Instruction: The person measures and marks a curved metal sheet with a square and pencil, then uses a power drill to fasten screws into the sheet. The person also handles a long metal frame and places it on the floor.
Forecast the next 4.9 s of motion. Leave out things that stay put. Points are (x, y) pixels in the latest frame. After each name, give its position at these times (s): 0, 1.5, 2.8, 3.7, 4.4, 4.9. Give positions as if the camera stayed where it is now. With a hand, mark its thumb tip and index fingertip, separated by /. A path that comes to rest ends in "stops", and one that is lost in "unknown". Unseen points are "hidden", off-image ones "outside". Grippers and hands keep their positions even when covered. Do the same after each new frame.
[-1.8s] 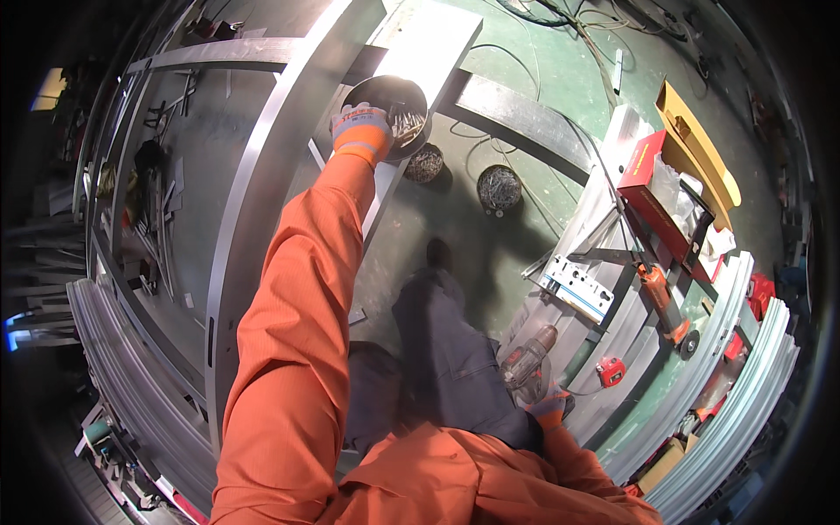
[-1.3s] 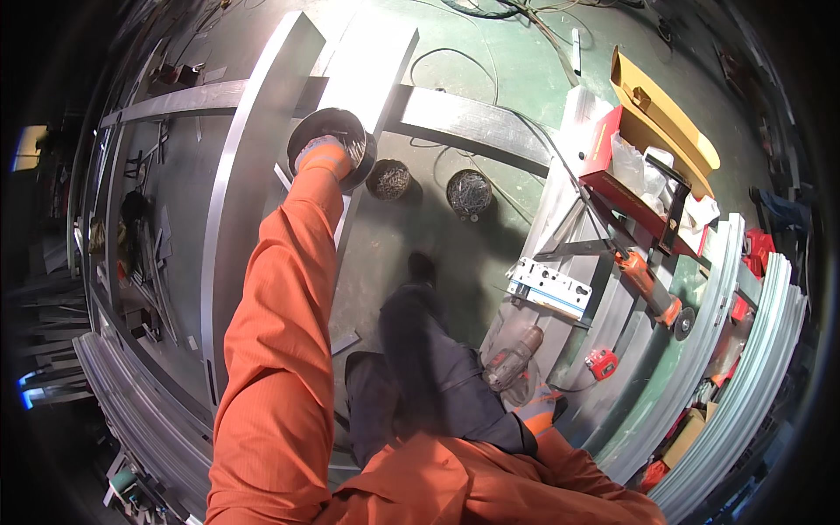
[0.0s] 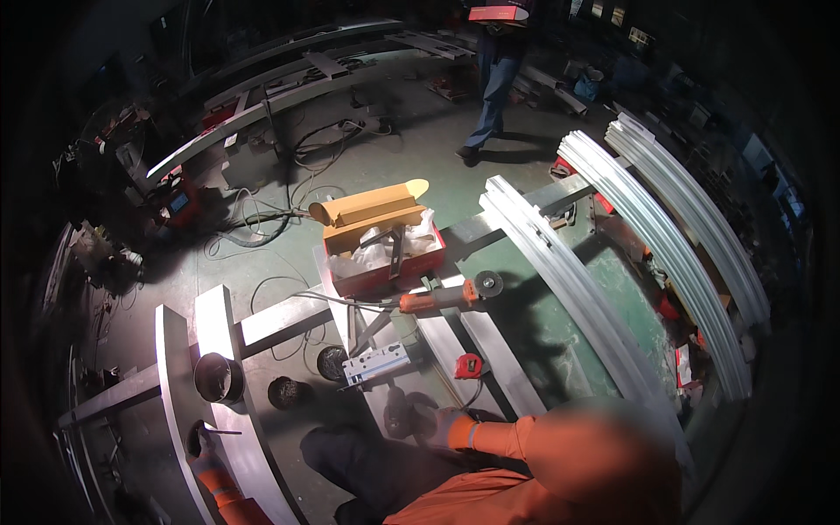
cordless power drill: (402, 415) (361, 489) (367, 481) (358, 488) (355, 484) (354, 491)
long twist drill bit: (223, 432) (302, 520) (299, 496) (290, 513) stops
left hand: (196, 430)/(192, 422) (245, 524)/(237, 505) (300, 502)/(296, 479) (303, 504)/(303, 485) (309, 501)/(305, 485) (309, 502)/(298, 486)
right hand: (421, 437)/(429, 413) (371, 470)/(359, 505) (373, 479)/(355, 503) (358, 486)/(351, 490) (362, 482)/(357, 494) (362, 490)/(349, 501)

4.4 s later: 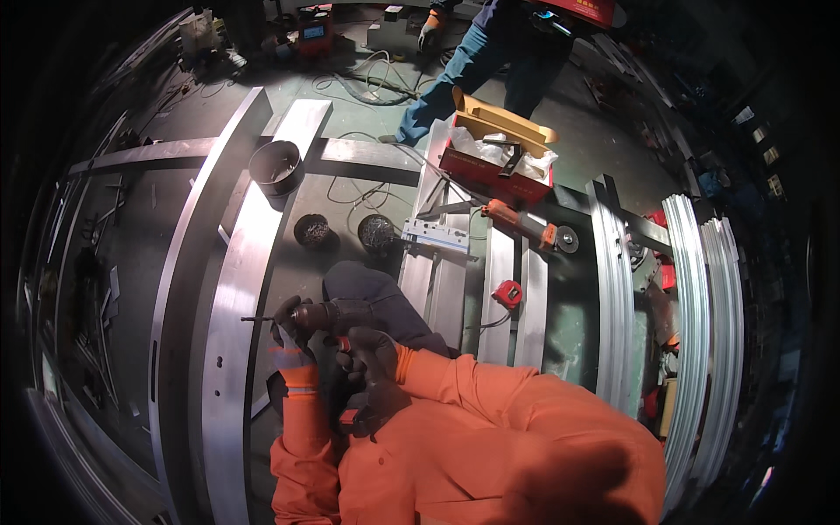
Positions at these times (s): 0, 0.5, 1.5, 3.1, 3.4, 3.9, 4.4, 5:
cordless power drill: (344, 328) (334, 335) (336, 336) (341, 309) (331, 340) (326, 400) (321, 407) (307, 416)
long twist drill bit: (259, 319) (253, 323) (257, 324) (217, 317) (189, 310) (212, 341) (212, 349) (207, 346)
left hand: (291, 314)/(297, 298) (289, 316)/(285, 298) (318, 314)/(323, 305) (279, 283)/(293, 269) (243, 297)/(252, 280) (241, 341)/(257, 299) (244, 349)/(250, 307) (224, 364)/(244, 315)
right hand: (353, 329)/(337, 340) (350, 336)/(328, 340) (352, 339)/(333, 343) (343, 329)/(330, 332) (320, 376)/(308, 364) (325, 398)/(312, 374) (315, 411)/(311, 382) (325, 406)/(315, 384)

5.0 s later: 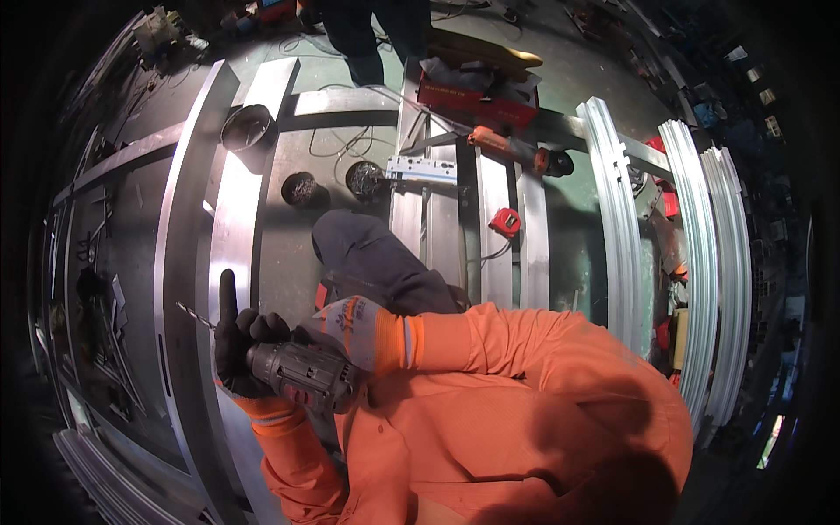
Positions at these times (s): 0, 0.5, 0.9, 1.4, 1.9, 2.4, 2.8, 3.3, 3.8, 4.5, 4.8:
cordless power drill: (304, 373) (304, 343) (402, 262) (528, 282) (521, 298) (521, 284) stops
long twist drill bit: (196, 315) (206, 287) (351, 186) (566, 251) (563, 262) (559, 274) stops
left hand: (213, 330)/(230, 277) (219, 311)/(234, 264) (239, 337)/(256, 328) (302, 325)/(288, 311) (307, 328)/(301, 317) (254, 346)/(292, 327) (274, 378)/(270, 369) (269, 385)/(255, 382) (287, 364)/(270, 357) (478, 293)/(490, 290) (513, 281)/(523, 272)
right hand: (328, 361)/(315, 338) (338, 336)/(317, 310) (414, 307)/(401, 242) (525, 307)/(543, 280) (530, 300)/(541, 298) (299, 390)/(279, 385) (303, 293)/(296, 286) (312, 321)/(309, 311) (312, 326)/(309, 315) (339, 333)/(339, 316) (345, 329)/(349, 314)

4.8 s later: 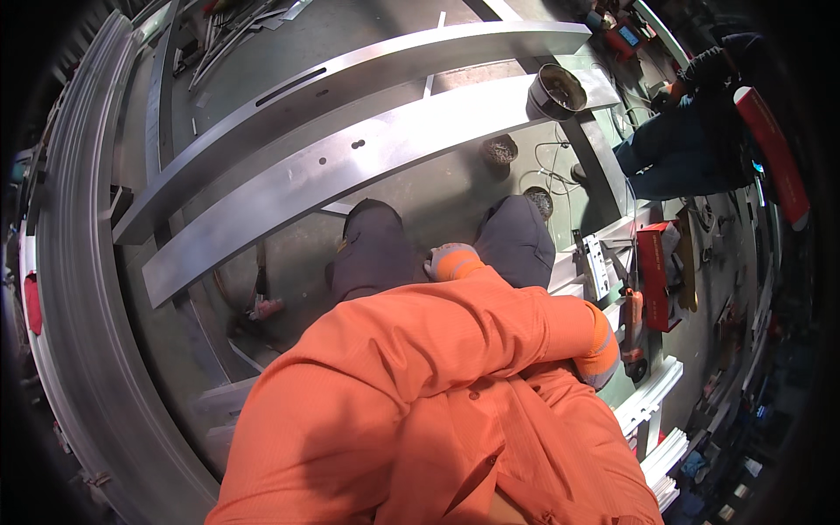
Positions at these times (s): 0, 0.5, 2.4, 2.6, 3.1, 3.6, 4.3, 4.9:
left hand: (573, 391)/(577, 392) (590, 392)/(596, 388) (573, 364)/(587, 354) (567, 272)/(583, 248) (313, 234)/(317, 235) (308, 212)/(302, 194) (320, 238)/(297, 200) (330, 237)/(303, 197)
right hand: (426, 263)/(437, 257) (430, 260)/(440, 258) (422, 266)/(423, 258) (411, 244)/(413, 233) (564, 248)/(575, 242) (573, 270)/(581, 267) (581, 280)/(589, 274) (587, 286)/(595, 280)

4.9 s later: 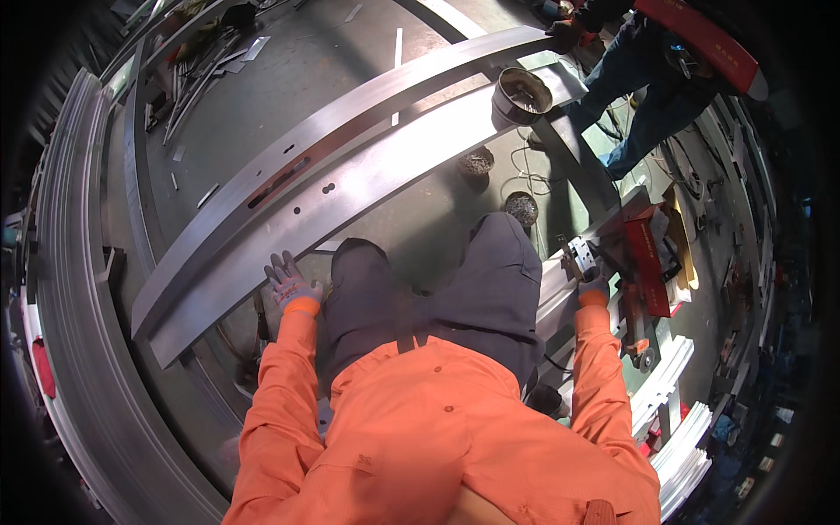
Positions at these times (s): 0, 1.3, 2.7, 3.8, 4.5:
right hand: (580, 282)/(587, 274) (567, 277)/(579, 270) (552, 282)/(583, 267) stops

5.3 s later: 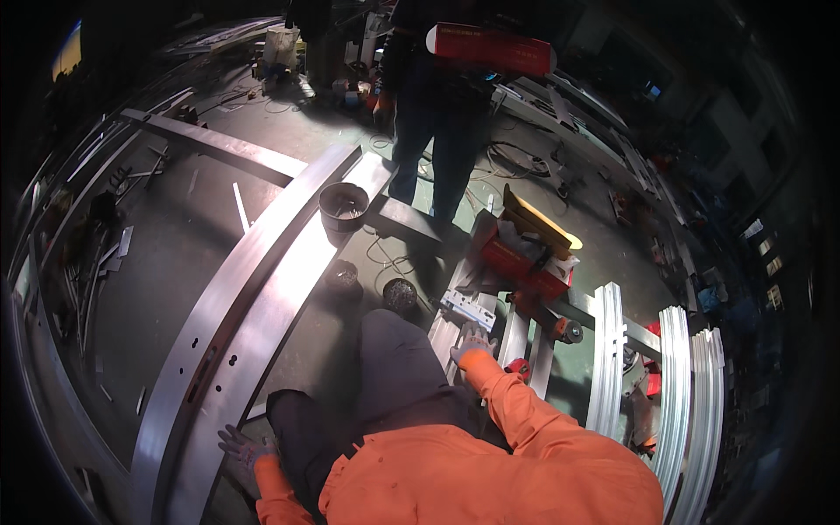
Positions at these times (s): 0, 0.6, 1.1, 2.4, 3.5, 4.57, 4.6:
long metal frame tube with slot: (214, 308) (214, 308) (210, 328) (179, 301) (180, 289) stops
left hand: (266, 440)/(223, 423) (224, 417)/(193, 404) (196, 390)/(180, 360) (189, 359)/(178, 347) (292, 393)/(296, 390) (344, 399)/(340, 396) (345, 399)/(340, 396)
right hand: (452, 350)/(471, 323) (410, 341)/(409, 317) (380, 359)/(376, 339) (375, 352)/(373, 336) (442, 388)/(442, 382) (447, 379)/(457, 372) (449, 378)/(459, 371)

